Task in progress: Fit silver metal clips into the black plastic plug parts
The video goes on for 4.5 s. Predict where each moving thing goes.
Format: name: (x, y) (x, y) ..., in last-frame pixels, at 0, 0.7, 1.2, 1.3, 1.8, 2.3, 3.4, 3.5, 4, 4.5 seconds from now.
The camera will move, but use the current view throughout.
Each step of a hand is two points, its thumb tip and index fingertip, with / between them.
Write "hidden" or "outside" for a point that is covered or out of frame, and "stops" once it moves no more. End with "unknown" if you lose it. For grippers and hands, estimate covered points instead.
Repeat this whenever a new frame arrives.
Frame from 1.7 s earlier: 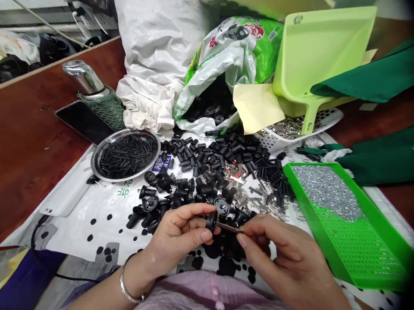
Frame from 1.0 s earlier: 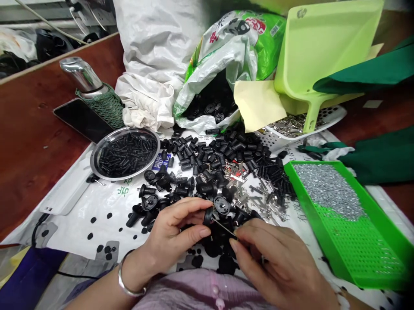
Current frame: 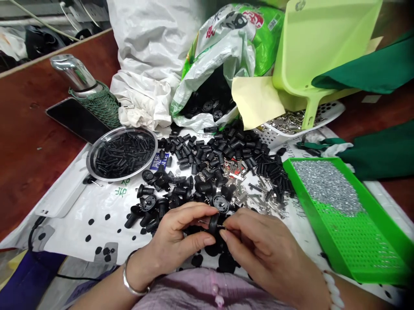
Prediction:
round black plastic plug cap: (213, 226) (207, 228) (207, 230) (208, 230) (209, 234) (245, 214) (235, 215) (228, 218) (210, 227) (204, 231)
silver metal clip: (220, 227) hidden hidden hidden (215, 235) (235, 213) (226, 212) (220, 216) (206, 226) hidden
black plastic plug sleeve: hidden hidden hidden hidden hidden (192, 179) (199, 206) (198, 210) (194, 224) (196, 226)
left hand: (214, 240)/(219, 213) (198, 226)/(206, 229) (200, 226)/(198, 242) (200, 226)/(198, 243) (205, 233)/(204, 246) (191, 182)/(195, 177) (196, 214)/(201, 202) (197, 220)/(202, 207) (196, 226)/(203, 221) (191, 221)/(204, 201)
right hand: (230, 230)/(227, 239) (213, 236)/(210, 218) (207, 246)/(202, 216) (206, 247)/(203, 216) (222, 237)/(217, 238) (253, 219)/(254, 218) (246, 219)/(244, 218) (241, 223)/(237, 224) (224, 233)/(216, 233) (219, 233)/(206, 233)

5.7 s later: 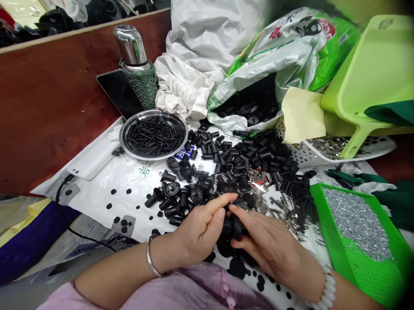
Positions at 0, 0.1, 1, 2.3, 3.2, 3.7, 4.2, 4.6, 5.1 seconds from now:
round black plastic plug cap: (236, 226) (235, 226) (230, 231) (229, 224) (237, 223) (238, 234) (237, 219) (241, 215) (238, 215)
left hand: (224, 211)/(235, 196) (223, 206)/(234, 196) (221, 215)/(235, 190) (223, 222)/(240, 207) (224, 227)/(229, 227) (229, 241)/(228, 245) (227, 227)/(231, 226) (223, 220)/(233, 208) (225, 220)/(233, 209)
right hand: (240, 236)/(230, 208) (239, 235)/(230, 208) (231, 237)/(224, 210) (230, 216)/(214, 218) (239, 237)/(231, 206) (242, 247)/(225, 219) (237, 235)/(233, 208) (234, 232)/(248, 224) (235, 230)/(235, 202)

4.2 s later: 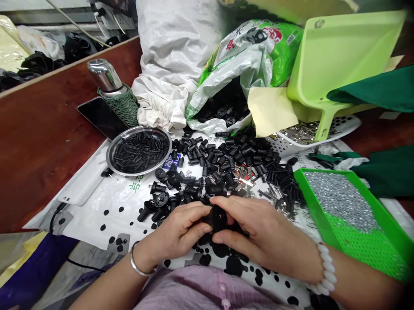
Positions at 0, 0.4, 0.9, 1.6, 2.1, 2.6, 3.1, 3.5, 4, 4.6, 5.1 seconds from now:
round black plastic plug cap: (218, 218) (221, 213) (219, 214) (216, 215) (208, 220) (210, 216) (221, 227) (218, 222) (220, 230) (201, 213) (204, 217)
silver metal clip: hidden hidden hidden hidden hidden (213, 217) (218, 222) (221, 219) (222, 231) (205, 213) (206, 217)
black plastic plug sleeve: hidden hidden hidden hidden hidden hidden (210, 207) (210, 221) (209, 226) (192, 212) (196, 216)
left hand: (211, 227)/(215, 226) (208, 221)/(215, 208) (210, 221)/(215, 209) (204, 219)/(207, 212) (204, 220)/(210, 210) (203, 219)/(209, 209) (209, 216)/(217, 201) (207, 228)/(216, 204) (199, 208)/(215, 198) (188, 193)/(205, 187) (192, 197)/(206, 190)
right hand: (217, 233)/(211, 207) (209, 230)/(229, 220) (214, 228)/(214, 202) (205, 228)/(215, 210) (212, 233)/(204, 206) (220, 219)/(212, 218) (235, 227)/(227, 225) (230, 222)/(225, 221) (228, 233)/(220, 229) (216, 222)/(211, 209) (203, 228)/(198, 204)

